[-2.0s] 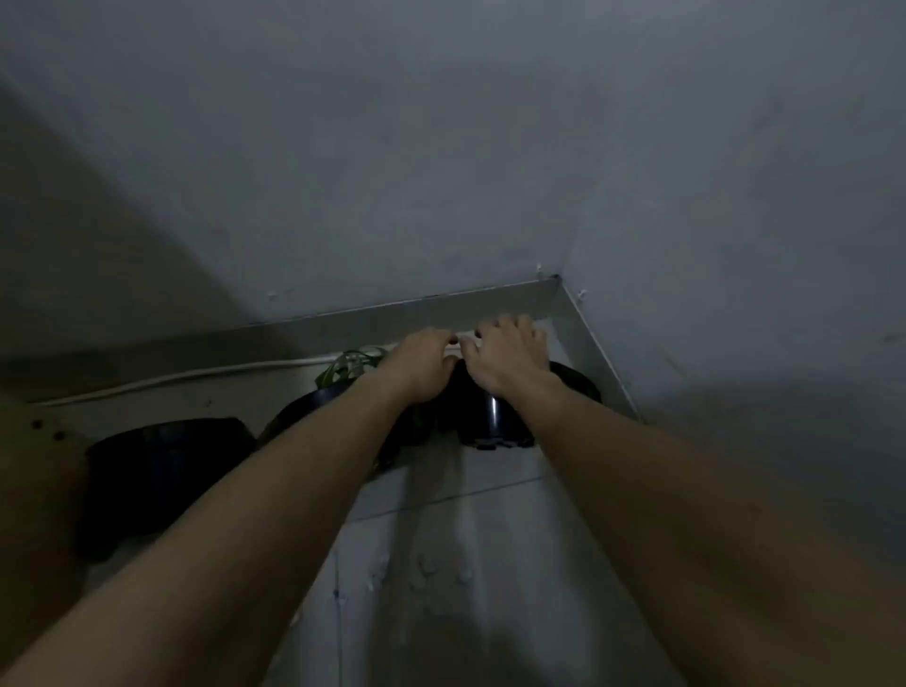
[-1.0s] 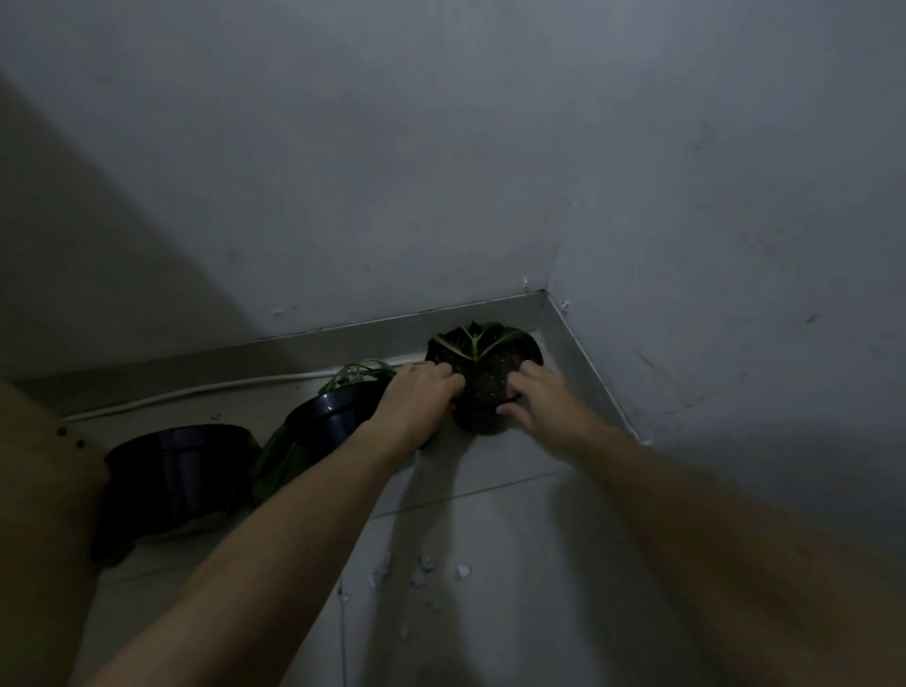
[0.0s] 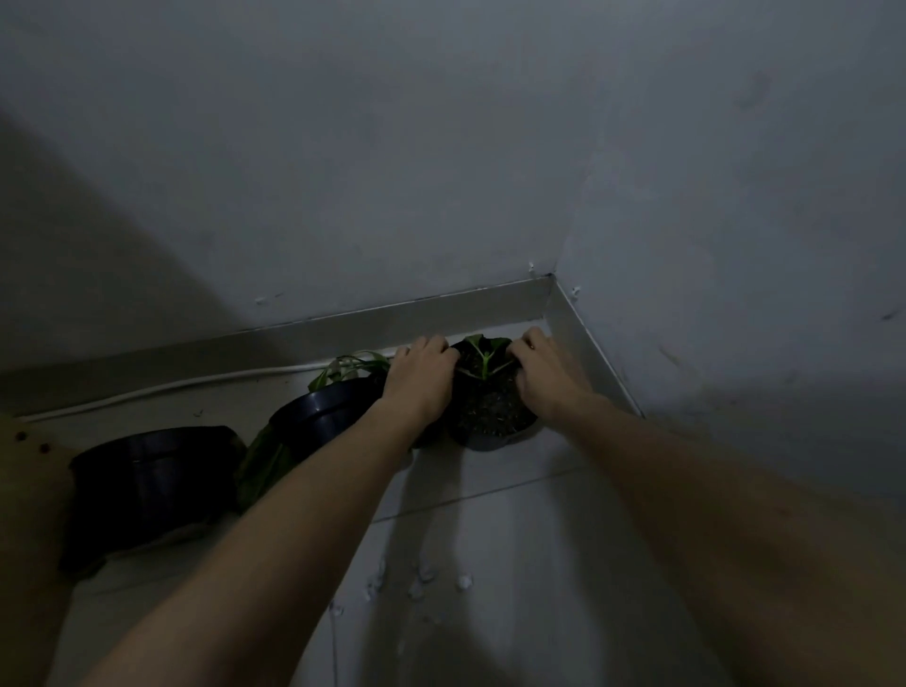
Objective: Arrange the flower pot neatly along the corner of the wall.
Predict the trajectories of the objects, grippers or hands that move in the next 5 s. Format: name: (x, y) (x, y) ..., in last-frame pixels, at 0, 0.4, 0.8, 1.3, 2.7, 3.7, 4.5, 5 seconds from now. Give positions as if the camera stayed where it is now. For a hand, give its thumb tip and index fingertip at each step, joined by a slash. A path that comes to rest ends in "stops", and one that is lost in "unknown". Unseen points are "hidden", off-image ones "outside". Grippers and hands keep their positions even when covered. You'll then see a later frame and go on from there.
black pot with drooping plant: (490, 392) (490, 394) (490, 393) (494, 396) (505, 383) stops
black pot with tall plant: (323, 418) (323, 418) (323, 418) (323, 418) (324, 435) (336, 438) (326, 441) (310, 453)
left hand: (446, 369)/(454, 353) (440, 367)/(452, 354) (454, 365)/(446, 361) (468, 358)/(473, 341) (294, 443)/(291, 426) (285, 411)/(288, 385) (263, 398)/(275, 386) (228, 419)/(233, 401)
right hand: (523, 371)/(515, 354) (534, 362)/(524, 352) (535, 362)/(531, 351) (523, 355)/(516, 345) (351, 426)/(352, 411) (375, 390)/(377, 375) (375, 377)/(375, 374) (324, 387)/(327, 378)

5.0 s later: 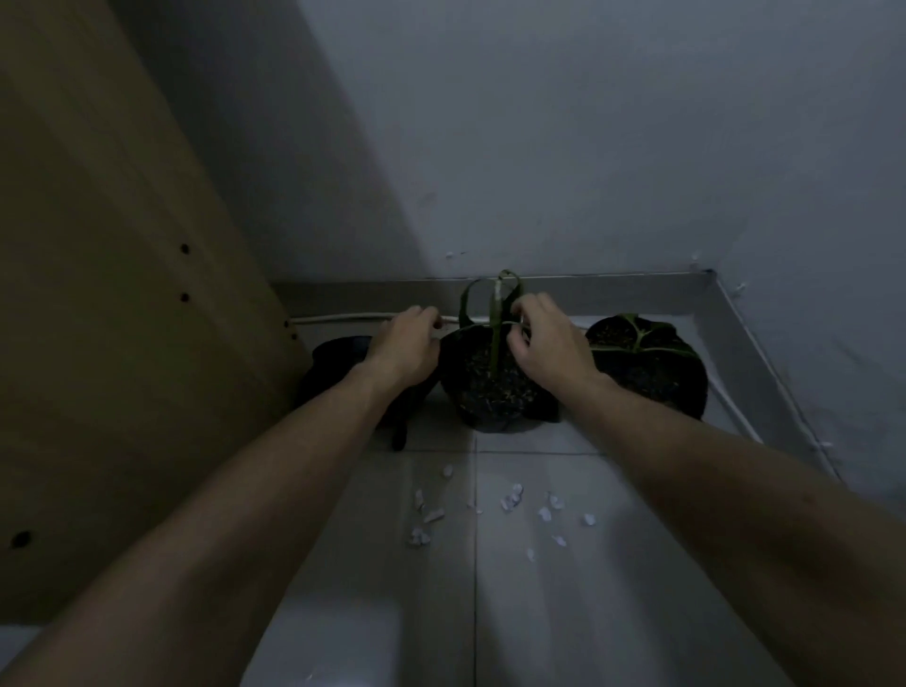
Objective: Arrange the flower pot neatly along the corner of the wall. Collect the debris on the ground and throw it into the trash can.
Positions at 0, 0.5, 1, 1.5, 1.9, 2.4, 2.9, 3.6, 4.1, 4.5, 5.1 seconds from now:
black pot with leafy plant: (340, 368) (373, 379) (367, 381) (368, 363) (374, 372) (381, 375) (381, 376) (370, 379) stops
white paper scraps: (500, 513) (500, 513) (500, 513) (500, 513) (500, 513) (500, 513) (500, 513) (500, 513) (500, 513) (513, 498) (493, 508)
left hand: (433, 336)/(436, 325) (342, 339)/(343, 330) (341, 355)/(336, 345) (350, 403)/(352, 395) (349, 390)/(354, 375) (344, 367)/(356, 350) (334, 375)/(349, 365) (422, 380)/(415, 387) (446, 498)/(437, 469) (481, 504)/(467, 455) (486, 549)/(484, 488)
right hand: (512, 324)/(515, 318) (386, 347)/(389, 321) (388, 354)/(386, 341) (400, 399)/(387, 394) (386, 383)/(390, 370) (406, 363)/(397, 342) (411, 360)/(401, 349) (436, 394)/(436, 379) (548, 511)/(574, 489) (525, 525)/(561, 487) (481, 526)/(506, 476)

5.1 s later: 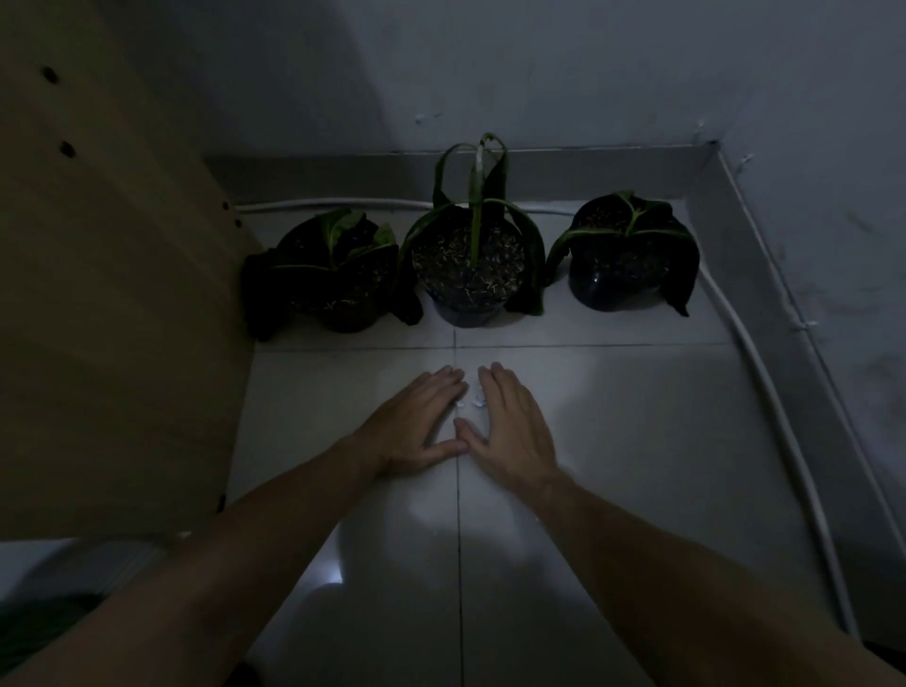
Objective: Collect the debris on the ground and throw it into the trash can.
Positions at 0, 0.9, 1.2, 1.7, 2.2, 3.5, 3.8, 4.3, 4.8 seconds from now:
white paper scraps: (470, 404) (461, 404) (443, 367) (422, 329) (399, 256) outside outside outside outside
left hand: (467, 439)/(463, 382) (456, 402)/(442, 405) (433, 362)/(426, 376) (418, 320)/(419, 341) (404, 258)/(402, 288) outside outside outside outside
right hand: (461, 418)/(486, 370) (469, 420)/(491, 426) (494, 344)/(508, 371) (510, 331)/(525, 366) (443, 263)/(454, 302) outside outside outside outside

